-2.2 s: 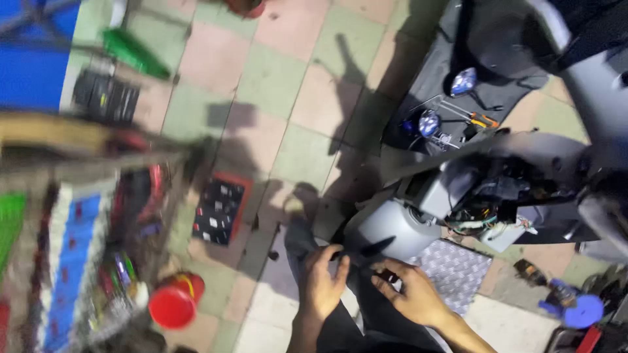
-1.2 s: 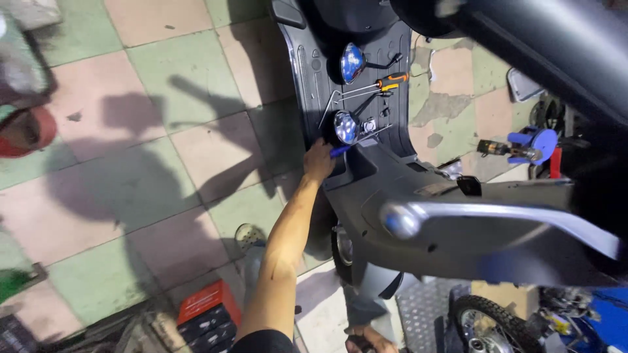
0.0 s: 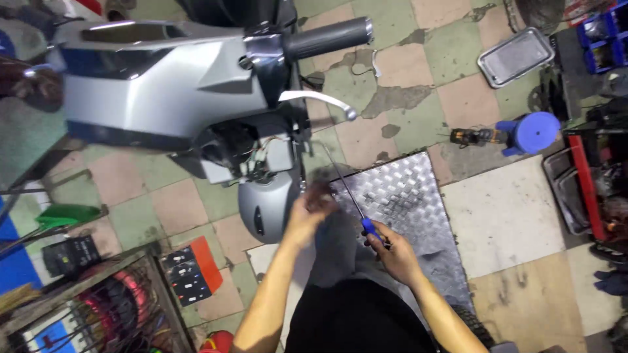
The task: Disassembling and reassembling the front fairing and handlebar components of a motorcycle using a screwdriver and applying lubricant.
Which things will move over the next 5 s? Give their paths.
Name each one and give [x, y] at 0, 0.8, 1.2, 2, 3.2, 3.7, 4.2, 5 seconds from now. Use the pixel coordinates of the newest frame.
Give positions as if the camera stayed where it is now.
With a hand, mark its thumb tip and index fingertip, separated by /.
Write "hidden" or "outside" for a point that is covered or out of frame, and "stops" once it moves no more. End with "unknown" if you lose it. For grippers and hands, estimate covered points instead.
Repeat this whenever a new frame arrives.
long blue-handled screwdriver: [357, 208] [452, 169] [460, 176] [370, 97] [340, 97] [336, 84] [354, 79] [351, 78]
small black part: [318, 200] [404, 156] [409, 162] [324, 111] hidden hidden hidden hidden
small metal screw: hidden hidden hidden hidden hidden hidden [312, 91] [338, 105]
left hand: [338, 207]/[332, 191] [413, 155]/[409, 161] [412, 164]/[408, 162] [321, 107]/[320, 110] [273, 124]/[276, 125] [294, 104]/[289, 106] [314, 95]/[308, 90] [344, 106]/[341, 101]
right hand: [368, 238]/[364, 223] [450, 198]/[450, 203] [466, 196]/[465, 201] [384, 113]/[386, 117] [355, 94]/[354, 94] [352, 85]/[348, 85] [374, 81]/[365, 83] unknown

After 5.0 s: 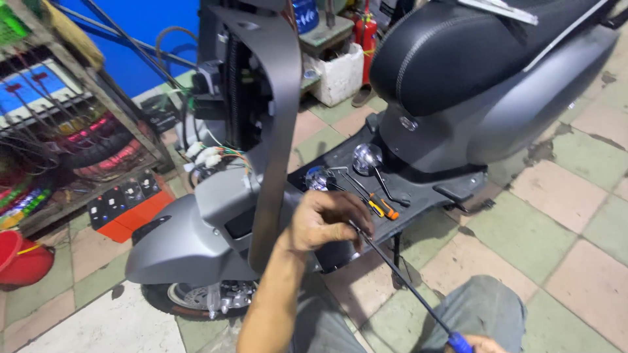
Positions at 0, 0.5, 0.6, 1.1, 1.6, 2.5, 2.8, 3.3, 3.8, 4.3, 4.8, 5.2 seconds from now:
long blue-handled screwdriver: [429, 270] [427, 260] [426, 258] [438, 178] [408, 115] [398, 106] [397, 106] [387, 107] [366, 107] [365, 98] [369, 99] [370, 91]
small metal screw: [351, 224] [367, 173] [369, 167] [351, 71] [305, 15] [288, 1] [288, 1] outside outside stops
left hand: [353, 234]/[363, 229] [183, 15]/outside outside outside outside outside outside outside outside outside stops

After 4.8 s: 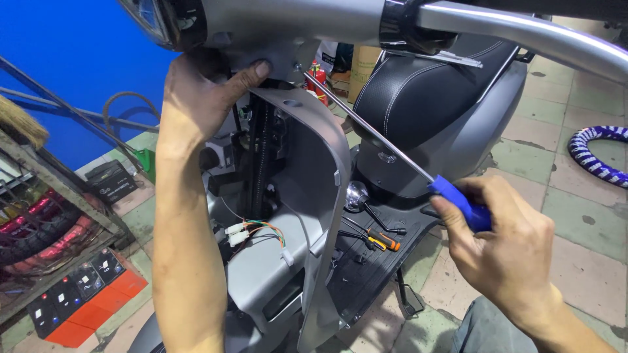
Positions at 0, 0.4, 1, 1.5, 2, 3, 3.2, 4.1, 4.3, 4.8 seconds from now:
long blue-handled screwdriver: [406, 159] [409, 153] [411, 154] [407, 159] [404, 159] [427, 166] [450, 215] [421, 299] [426, 297] [422, 302]
left hand: [265, 67]/[247, 45] [268, 66]/[249, 44] [273, 65]/[255, 45] [273, 64]/[253, 40] [276, 65]/[260, 44] unknown
right hand: [434, 202]/[453, 194] [441, 197]/[455, 202] [443, 199]/[464, 196] [433, 212]/[464, 190] [443, 202]/[449, 215] [457, 195]/[447, 210] [491, 259]/[477, 258] [441, 315]/[439, 325] [449, 316]/[444, 324] [444, 321]/[441, 331]

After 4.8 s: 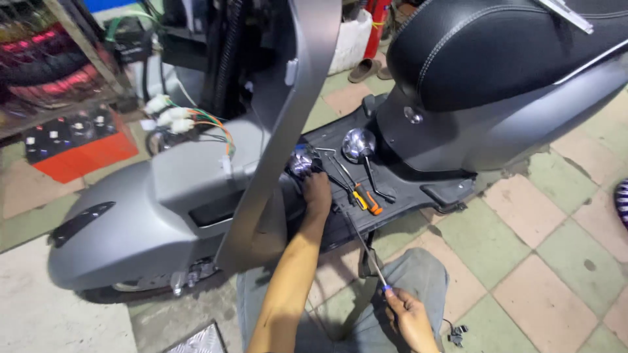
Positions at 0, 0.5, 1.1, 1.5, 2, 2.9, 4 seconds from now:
long blue-handled screwdriver: [376, 267] [389, 244] [415, 216] [415, 202] [371, 93] [357, 65] [362, 61]
small metal screw: hidden hidden [407, 107] [419, 103] outside hidden hidden
left hand: [323, 180]/[323, 182] [344, 175]/[344, 165] [395, 103]/[402, 99] [422, 98]/[419, 95] outside outside outside
right hand: [388, 291]/[381, 298] [401, 279]/[390, 275] [423, 267]/[408, 250] [433, 253]/[418, 244] [382, 167]/[363, 149] [371, 144]/[363, 105] [382, 164]/[376, 146]

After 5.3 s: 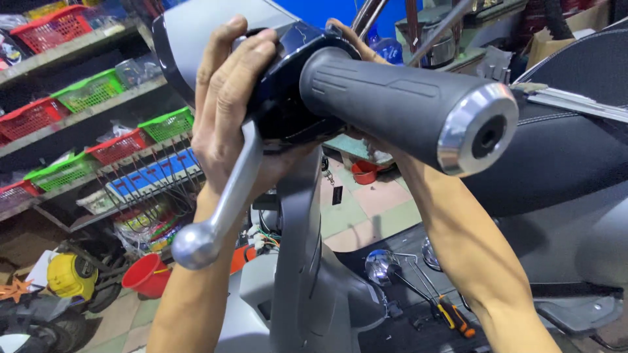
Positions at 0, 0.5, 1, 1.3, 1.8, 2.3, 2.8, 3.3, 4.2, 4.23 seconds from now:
long blue-handled screwdriver: [432, 41] [450, 33] [455, 47] [448, 53] [361, 233] [345, 200] [347, 196] [345, 206] [350, 202] [349, 202]
left hand: [322, 132]/[266, 51] [333, 117]/[282, 29] [323, 105]/[293, 33] [318, 116]/[261, 53] [355, 209]/[332, 171] [335, 151]/[330, 160] [326, 149]/[326, 152] [321, 148]/[325, 152] [326, 143]/[322, 148] [324, 141]/[319, 145]
right hand: [338, 67]/[335, 22] [348, 80]/[331, 18] [340, 83]/[323, 26] [389, 66]/[330, 30] [357, 270]/[348, 275] [366, 237]/[352, 244] [363, 233]/[357, 232] [356, 269]/[377, 248] [379, 268]/[380, 246] [383, 262]/[374, 247]

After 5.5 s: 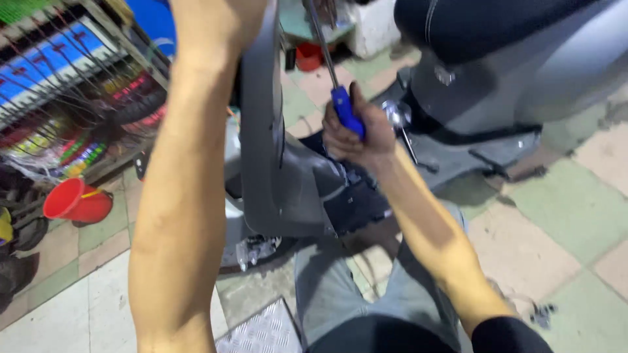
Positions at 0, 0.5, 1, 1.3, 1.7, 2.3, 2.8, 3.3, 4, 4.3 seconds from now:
long blue-handled screwdriver: [328, 59] [412, 174] [413, 202] [412, 204] [404, 206] [406, 208] [420, 195] [420, 221] hidden hidden
left hand: [326, 73]/[305, 73] [350, 203]/[352, 195] [347, 194]/[348, 180] [372, 192]/[370, 173] [344, 171]/[343, 172] [348, 171]/[346, 175] [366, 155]/[361, 155] [369, 241]/[366, 241] [52, 142]/[71, 145] outside
right hand: [355, 85]/[335, 126] [401, 214]/[402, 224] [404, 234]/[406, 246] [406, 237]/[408, 248] [401, 239]/[404, 247] [403, 242]/[405, 251] [404, 224]/[405, 234] [395, 213]/[391, 237] unknown

